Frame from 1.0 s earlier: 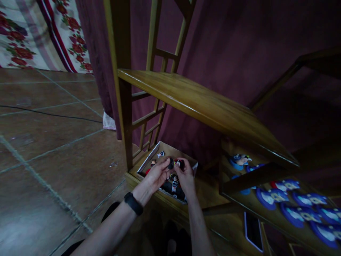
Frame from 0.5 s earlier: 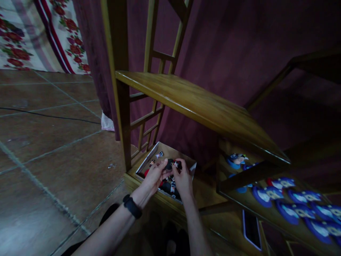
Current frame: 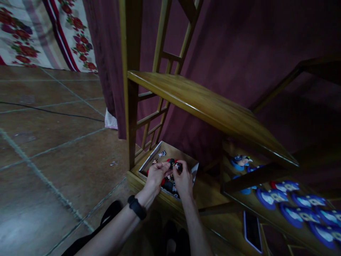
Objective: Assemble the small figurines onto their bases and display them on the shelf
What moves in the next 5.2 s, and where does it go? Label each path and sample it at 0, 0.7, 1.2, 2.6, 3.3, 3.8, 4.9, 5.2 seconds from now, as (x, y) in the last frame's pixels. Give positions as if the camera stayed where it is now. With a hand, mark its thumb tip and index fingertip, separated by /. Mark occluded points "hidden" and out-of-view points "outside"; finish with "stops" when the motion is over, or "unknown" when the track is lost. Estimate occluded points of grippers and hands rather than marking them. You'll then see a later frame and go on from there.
black-haired figurine in dark outfit: (178, 166) (178, 168) (176, 168) (176, 168) (173, 170) (171, 168) (173, 168) (174, 168)
round black base: (171, 164) (171, 165) (170, 166) (170, 167) (167, 170) (169, 173) (175, 159) (176, 160)
left hand: (172, 164)/(171, 165) (174, 165)/(172, 166) (172, 166)/(170, 167) (171, 170)/(170, 167) (169, 171)/(168, 169) (169, 168)/(166, 167) (172, 165)/(172, 160) (174, 164)/(173, 159)
right hand: (176, 168)/(177, 163) (176, 169)/(176, 164) (175, 170)/(174, 166) (175, 170)/(172, 167) (173, 172)/(169, 169) (175, 170)/(177, 159) (178, 167)/(177, 165) (180, 167)/(180, 166)

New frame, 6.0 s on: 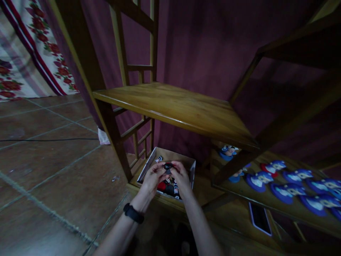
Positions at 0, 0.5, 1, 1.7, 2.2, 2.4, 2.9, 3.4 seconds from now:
black-haired figurine in dark outfit: (168, 171) (166, 165) (167, 165) (165, 174) (162, 191) (156, 211) outside hidden
round black base: (168, 166) (167, 172) (166, 173) (157, 180) (150, 202) (159, 234) outside hidden
left hand: (167, 169)/(165, 165) (166, 171)/(165, 168) (168, 172)/(166, 170) (165, 180)/(160, 175) (159, 210)/(153, 199) (155, 229)/(148, 219) unknown
right hand: (172, 168)/(172, 164) (169, 170)/(168, 168) (168, 171)/(166, 172) (166, 177)/(166, 168) (158, 203)/(162, 184) (171, 231)/(175, 192) unknown

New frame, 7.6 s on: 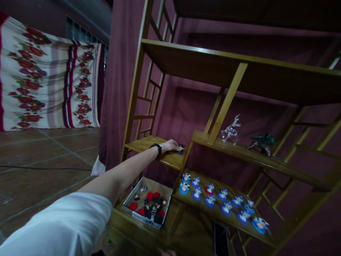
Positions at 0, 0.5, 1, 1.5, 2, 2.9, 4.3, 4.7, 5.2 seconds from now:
round red base: hidden hidden hidden hidden hidden hidden (146, 195) (138, 188) (140, 190)
left hand: (184, 151)/(179, 152) (179, 145)/(178, 143) (141, 200)/(140, 202) (141, 196)/(142, 193) (137, 189)/(138, 185) (137, 187)/(138, 184) (145, 194)/(145, 192) (137, 190)/(137, 187) (139, 189)/(139, 187)

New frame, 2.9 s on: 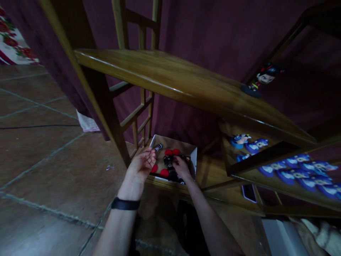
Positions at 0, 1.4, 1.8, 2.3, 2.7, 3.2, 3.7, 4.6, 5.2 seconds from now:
round red base: hidden (167, 160) (153, 153) (156, 155) (161, 157) (164, 158) (165, 158) (164, 160) (164, 162)
left hand: (152, 154)/(151, 149) (166, 160)/(165, 156) (152, 155)/(150, 152) (154, 154)/(154, 151) (160, 157)/(161, 154) (164, 156)/(164, 155) (166, 156)/(165, 156) (166, 160)/(165, 159) (166, 163)/(165, 161)
right hand: (174, 163)/(172, 156) (167, 166)/(166, 151) (174, 161)/(175, 162) (169, 162)/(170, 157) (171, 159)/(171, 154) (170, 159)/(171, 154) (171, 159)/(172, 154) (171, 162)/(169, 157) (170, 164)/(167, 159)

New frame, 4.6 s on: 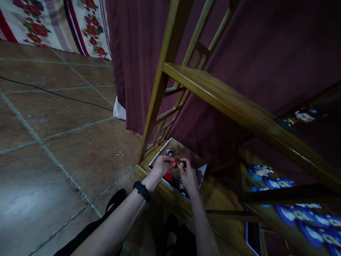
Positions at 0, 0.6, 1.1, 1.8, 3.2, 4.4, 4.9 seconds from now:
round red base: (175, 163) (174, 165) (177, 163) (180, 165) (189, 156) (181, 162) (181, 164)
black-haired figurine in red outfit: (182, 164) (180, 166) (179, 155) (182, 158) (186, 163) (181, 154) (182, 158)
left hand: (177, 163)/(177, 162) (176, 166)/(175, 164) (176, 161)/(175, 158) (179, 163)/(179, 162) (186, 159)/(185, 155) (180, 161)/(180, 157) (182, 163)/(179, 159)
right hand: (181, 167)/(180, 161) (179, 169)/(178, 163) (183, 163)/(184, 157) (182, 163)/(180, 163) (192, 164)/(189, 162) (185, 161)/(182, 160) (184, 162)/(184, 162)

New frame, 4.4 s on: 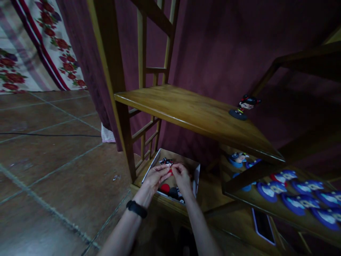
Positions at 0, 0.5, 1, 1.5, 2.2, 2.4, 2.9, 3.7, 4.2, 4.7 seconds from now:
round red base: (170, 171) (171, 173) (170, 172) (167, 161) (167, 160) (167, 161) (166, 167) (168, 174) stops
left hand: (170, 170)/(169, 166) (171, 171)/(168, 168) (171, 169)/(169, 166) (168, 166)/(168, 160) (167, 165)/(166, 161) (167, 165)/(166, 162) (163, 168)/(161, 165) (168, 169)/(167, 168) stops
right hand: (174, 168)/(171, 168) (173, 170)/(173, 170) (172, 170)/(171, 165) (172, 169)/(171, 161) (166, 175)/(170, 165) (166, 175)/(170, 165) (173, 167)/(171, 163) (173, 172)/(170, 173) (173, 173)/(171, 176) (175, 170)/(173, 171)

